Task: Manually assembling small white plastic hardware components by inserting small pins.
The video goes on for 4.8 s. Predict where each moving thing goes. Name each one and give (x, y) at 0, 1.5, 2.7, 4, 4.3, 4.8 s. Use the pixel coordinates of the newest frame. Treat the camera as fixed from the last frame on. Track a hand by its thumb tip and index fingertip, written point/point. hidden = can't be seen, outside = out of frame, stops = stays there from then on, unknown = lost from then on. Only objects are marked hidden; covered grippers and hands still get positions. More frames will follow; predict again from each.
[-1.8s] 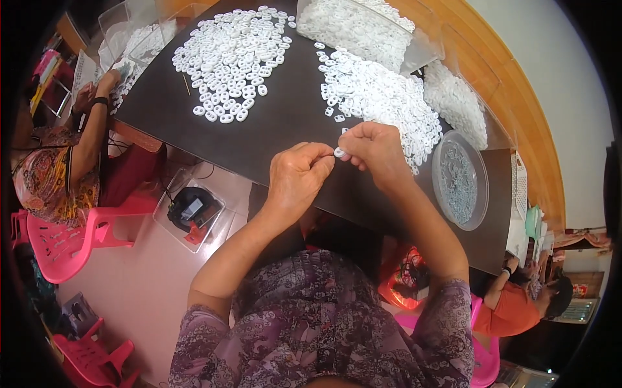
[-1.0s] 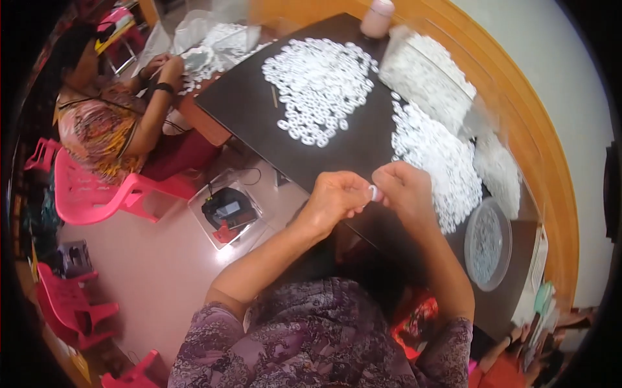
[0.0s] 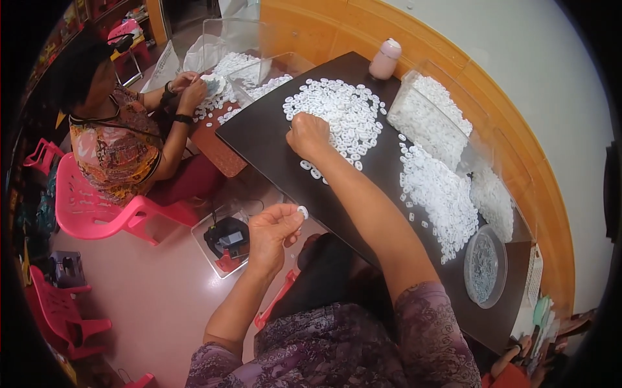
thin metal pick tool: hidden (426, 252) (422, 255) (417, 251) stops
white oval plastic housing: (302, 211) (411, 241) (403, 245) (399, 242) stops
left hand: (301, 213)/(301, 213) (413, 240)/(410, 235) (405, 246)/(403, 239) (400, 241)/(398, 237) stops
right hand: (294, 131)/(298, 133) (418, 260)/(424, 253) (415, 263)/(421, 259) (411, 258)/(416, 255) stops

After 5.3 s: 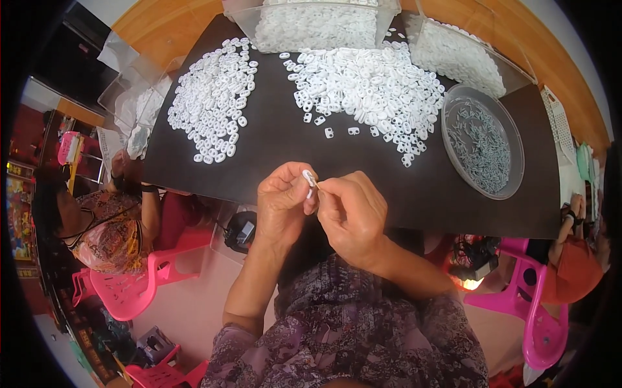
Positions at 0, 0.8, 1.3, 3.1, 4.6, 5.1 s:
thin metal pick tool: (317, 184) (331, 175) (343, 167) (465, 142) stops
white oval plastic housing: (309, 178) (324, 170) (330, 166) (340, 147) (345, 149) (345, 149)
white plastic slider insert: (309, 193) (320, 185) (325, 180) hidden (331, 174) (349, 169)
left hand: (305, 177)/(310, 175) (320, 168)/(321, 170) (327, 160)/(329, 166) (338, 143)/(337, 149) (329, 164)/(333, 166) (343, 166)/(347, 163)
right hand: (328, 189)/(327, 186) (339, 182)/(335, 164) (354, 175)/(346, 159) (407, 145)/(409, 144) (399, 149)/(396, 150) (373, 176)/(372, 171)

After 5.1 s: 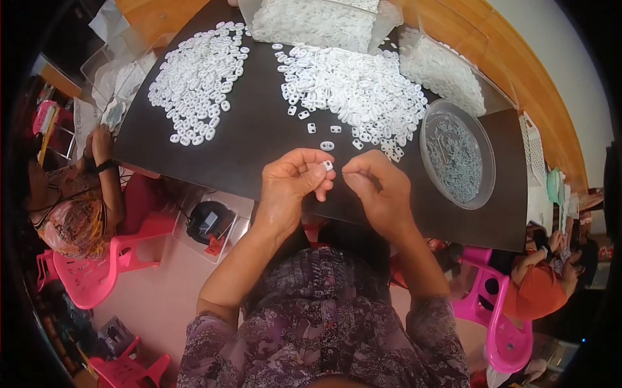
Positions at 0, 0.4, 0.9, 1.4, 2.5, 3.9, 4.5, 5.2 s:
white oval plastic housing: (328, 145) (328, 145) (328, 145) (328, 145) (328, 145) (322, 157) (313, 165) (310, 169)
white plastic slider insert: (328, 166) (327, 175) (319, 171) (318, 176) (316, 179) (312, 173) (310, 176) (309, 177)
small metal spring pin: hidden (338, 172) (331, 176) (324, 179) hidden (313, 164) hidden hidden
left hand: (323, 162)/(327, 160) (325, 174)/(328, 166) (322, 173)/(324, 162) (317, 177)/(320, 165) (317, 182)/(318, 172) (306, 164)/(307, 162) (305, 171)/(306, 165) (303, 174)/(306, 157)
right hand: (351, 175)/(351, 170) (346, 176)/(348, 170) (333, 182)/(330, 176) (331, 180)/(332, 171) (325, 181)/(327, 174) (329, 155)/(324, 149) (320, 165)/(314, 157) (316, 183)/(311, 162)

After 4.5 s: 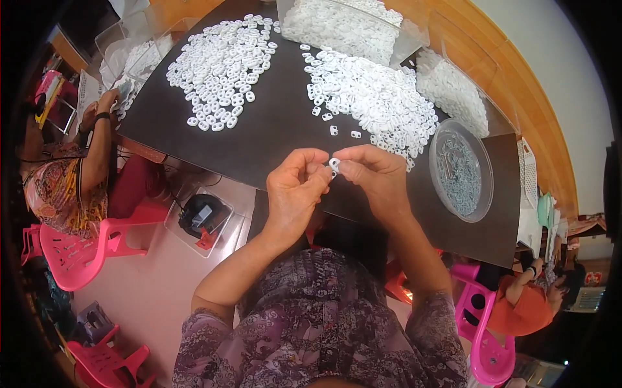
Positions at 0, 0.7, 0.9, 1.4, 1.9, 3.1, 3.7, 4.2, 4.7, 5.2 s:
white oval plastic housing: (335, 165) (334, 168) (334, 168) (333, 171) (329, 175) (344, 176) (497, 87) hidden hidden hidden
left hand: (329, 169)/(329, 164) (328, 171)/(331, 156) (328, 173)/(332, 159) (324, 173)/(329, 162) (322, 178)/(326, 162) (333, 175)/(338, 169) (321, 145)/(324, 136) (326, 133)/(328, 128) (342, 162)/(346, 156) (351, 178)/(349, 173)
right hand: (343, 165)/(338, 157) (337, 183)/(337, 161) (337, 183)/(339, 161) (335, 182)/(340, 163) (331, 183)/(334, 165) (337, 182)/(347, 168) (497, 94)/(499, 87) (456, 135)/(457, 129) (442, 182)/(445, 180) (435, 167)/(436, 165)

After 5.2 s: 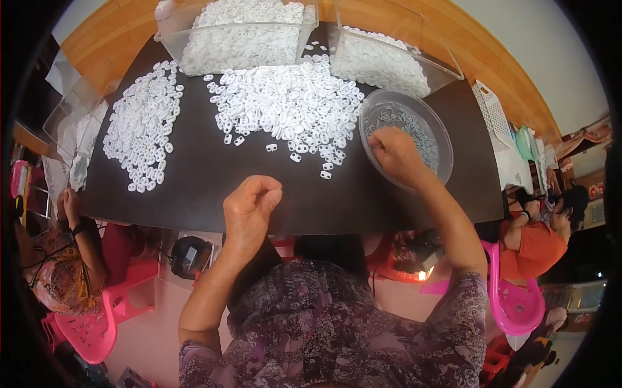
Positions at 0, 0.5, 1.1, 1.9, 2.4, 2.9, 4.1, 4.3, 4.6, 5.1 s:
small metal spring pin: hidden hidden hidden hidden (299, 167) hidden hidden hidden hidden (261, 193)
left hand: (278, 193)/(275, 188) (278, 189)/(275, 186) (272, 184)/(267, 180) (272, 185)/(268, 182) (274, 187)/(270, 185) (268, 184)/(266, 182) (259, 197)/(262, 192) (261, 198)/(260, 194) (258, 198)/(258, 194) (255, 192)/(259, 186)
right hand: (376, 147)/(376, 144) (379, 139)/(378, 136) (328, 153)/(320, 144) (329, 164)/(325, 163) (315, 160)/(319, 161) (295, 166)/(301, 165) (271, 197)/(271, 190) (269, 198)/(269, 190) (268, 197)/(268, 189) (266, 189)/(264, 181)

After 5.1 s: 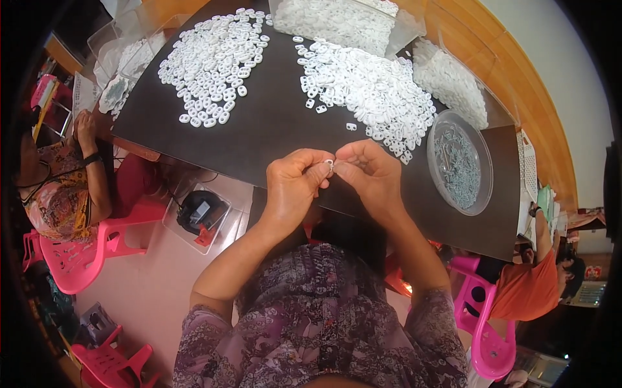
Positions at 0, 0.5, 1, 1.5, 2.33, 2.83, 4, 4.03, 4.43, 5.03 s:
white plastic slider insert: (328, 166) (330, 164) (330, 162) (328, 162) (326, 160) (322, 159) (318, 151) (318, 151) (311, 157) (307, 161)
small metal spring pin: (332, 167) hidden hidden hidden hidden (329, 159) (326, 151) (326, 151) (320, 156) hidden
white oval plastic housing: hidden hidden hidden hidden hidden hidden (343, 138) (341, 138) (325, 147) (313, 155)
left hand: (329, 163)/(332, 160) (329, 161)/(332, 157) (330, 161)/(333, 155) (325, 163)/(328, 156) (325, 160)/(329, 154) (319, 156)/(324, 152) (317, 151)/(321, 144) (316, 151)/(320, 144) (310, 156)/(311, 151) (305, 158)/(308, 150)
right hand: (341, 164)/(341, 156) (343, 165)/(343, 155) (341, 163)/(341, 161) (333, 162)/(336, 162) (337, 162)/(337, 159) (400, 172)/(401, 166) (353, 138)/(349, 137) (351, 139)/(346, 140) (336, 146)/(329, 151) (324, 154)/(318, 157)

